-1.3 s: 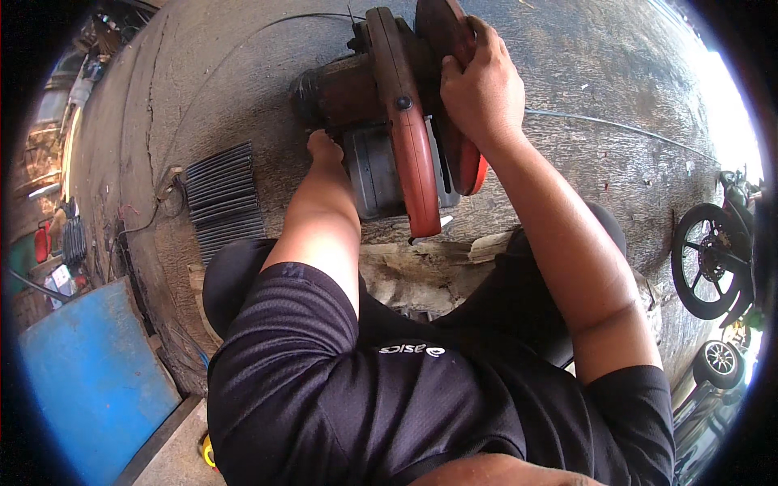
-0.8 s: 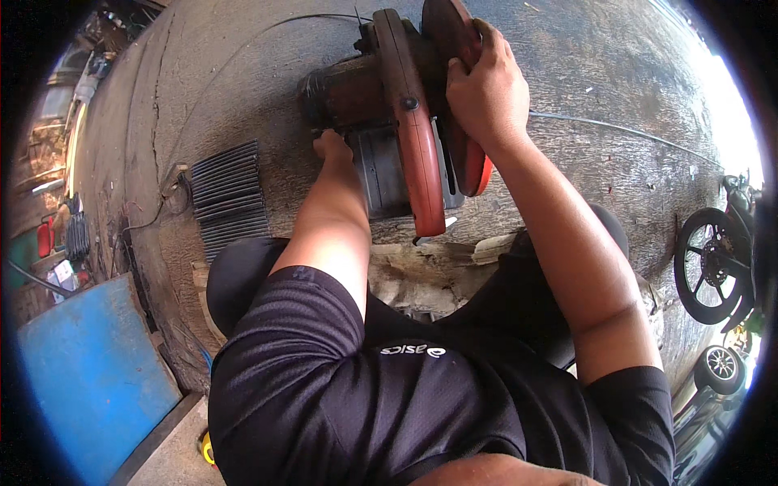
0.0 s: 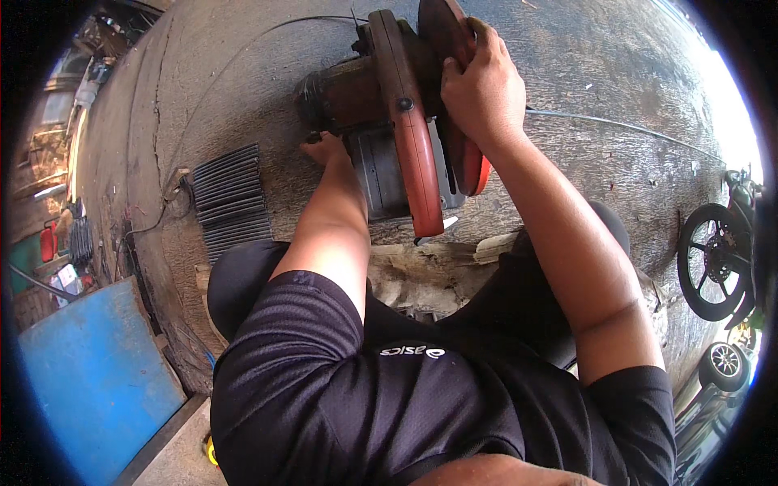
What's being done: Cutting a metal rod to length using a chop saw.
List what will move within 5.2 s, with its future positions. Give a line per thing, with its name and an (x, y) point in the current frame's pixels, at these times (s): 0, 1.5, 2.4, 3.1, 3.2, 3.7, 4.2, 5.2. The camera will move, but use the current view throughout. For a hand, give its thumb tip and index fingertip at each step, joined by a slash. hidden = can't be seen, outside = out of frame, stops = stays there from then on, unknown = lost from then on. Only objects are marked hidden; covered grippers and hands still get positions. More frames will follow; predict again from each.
left hand: (325, 134)/(303, 141) (323, 136)/(313, 141) (316, 136)/(316, 135) (323, 130)/(306, 133) (325, 129)/(305, 133) (325, 128)/(312, 136) (331, 128)/(306, 136) (326, 127)/(316, 124)
right hand: (451, 58)/(473, 21) (461, 120)/(481, 85) stops

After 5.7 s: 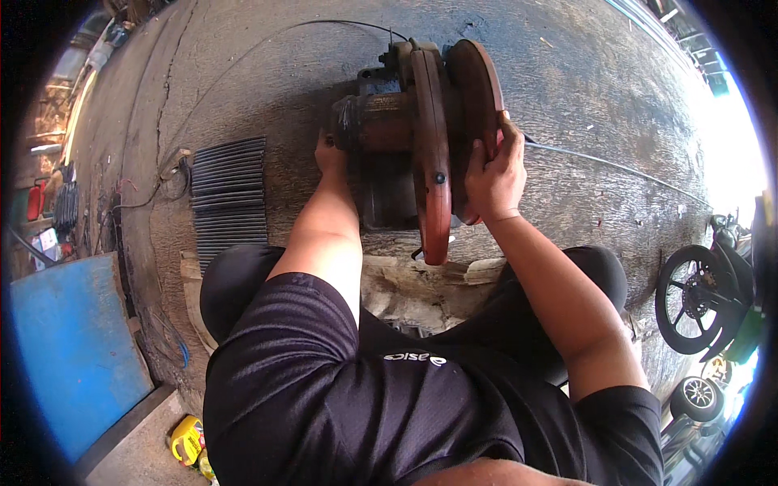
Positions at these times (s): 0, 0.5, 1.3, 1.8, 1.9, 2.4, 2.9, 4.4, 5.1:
left hand: (342, 132)/(330, 130) (340, 133)/(336, 135) (339, 133)/(333, 137) (337, 130)/(330, 131) (337, 131)/(330, 132) (337, 135)/(329, 136) (335, 136)/(322, 138) (334, 138)/(316, 138) (337, 140)/(316, 138)

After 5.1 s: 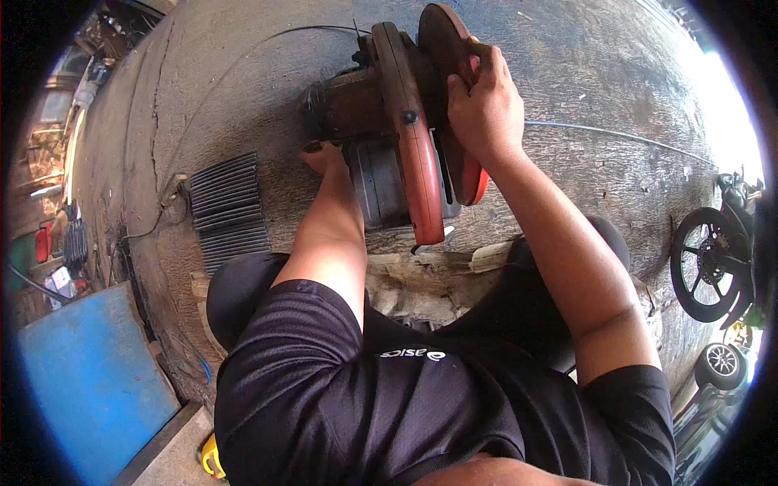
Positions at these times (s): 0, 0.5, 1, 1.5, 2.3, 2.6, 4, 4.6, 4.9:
short dark metal rod: hidden hidden hidden hidden hidden hidden hidden (309, 176) (300, 192)
left hand: (325, 144)/(304, 146) (325, 145)/(305, 147) (324, 147)/(305, 148) (324, 147)/(308, 145) (328, 139)/(312, 142) (327, 141)/(311, 145) (329, 139)/(326, 144) (277, 186)/(275, 192) (261, 199)/(257, 202)
right hand: (458, 77)/(475, 49) (457, 78)/(476, 52) (457, 81)/(476, 55) (458, 95)/(475, 64) (462, 133)/(476, 101) (463, 132)/(476, 101) (465, 129)/(483, 101) (454, 123)/(475, 91) (350, 170)/(352, 145)

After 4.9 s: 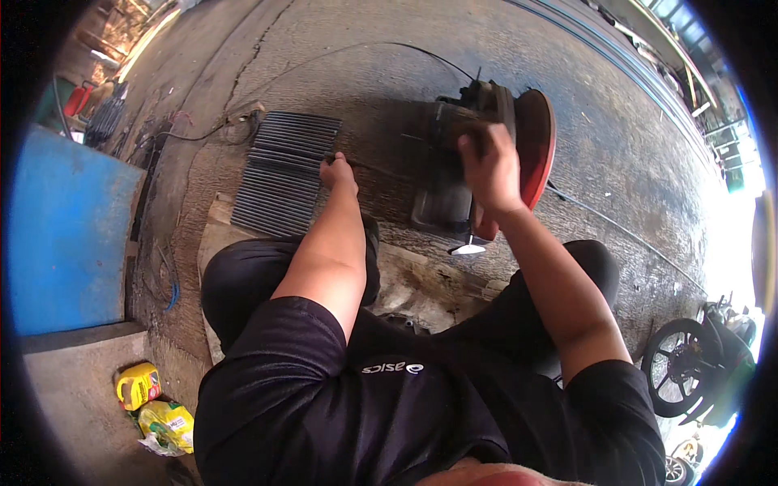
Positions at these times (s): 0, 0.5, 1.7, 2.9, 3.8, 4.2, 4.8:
red chop saw: (492, 152) (492, 152) (492, 152) (492, 152) (492, 143) (502, 127) (505, 92)
metal vise crank handle: (467, 250) hidden (440, 241) (463, 244) stops
left hand: (336, 155)/(328, 158) (354, 158)/(355, 163) (426, 227)/(433, 240) (442, 223)/(443, 230) (452, 226)/(444, 227) (452, 227)/(443, 228) (458, 237)/(442, 236)
right hand: (465, 146)/(473, 131) (400, 202)/(402, 197) (435, 247)/(436, 243) (471, 239)/(485, 243) (453, 227)/(478, 210) (473, 186)/(500, 183) (453, 257)/(468, 255)

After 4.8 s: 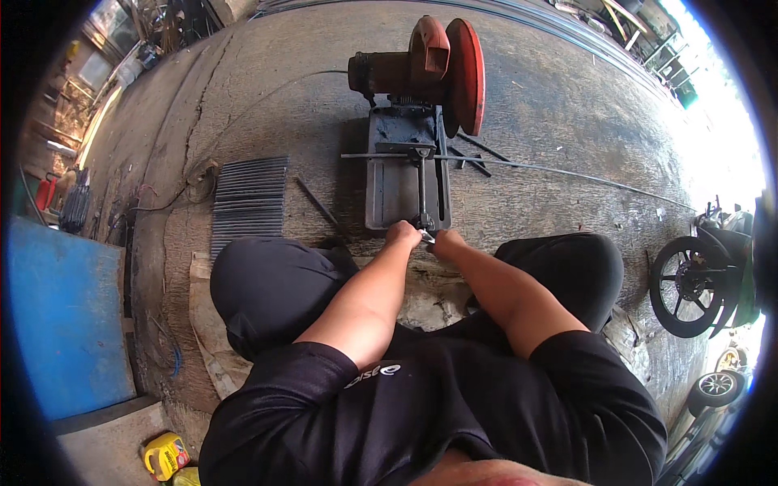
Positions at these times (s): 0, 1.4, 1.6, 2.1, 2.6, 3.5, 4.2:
left hand: (423, 232)/(408, 236) (423, 219)/(413, 237) (412, 227)/(410, 240) (421, 237)/(414, 246) (424, 240)/(415, 253) (429, 241)/(408, 247) (432, 236)/(413, 237)
right hand: (424, 253)/(438, 247) (414, 243)/(415, 246) (419, 239)/(423, 242) (429, 249)/(431, 244) (430, 242)/(435, 239) (425, 247)/(437, 247) (427, 240)/(438, 235)

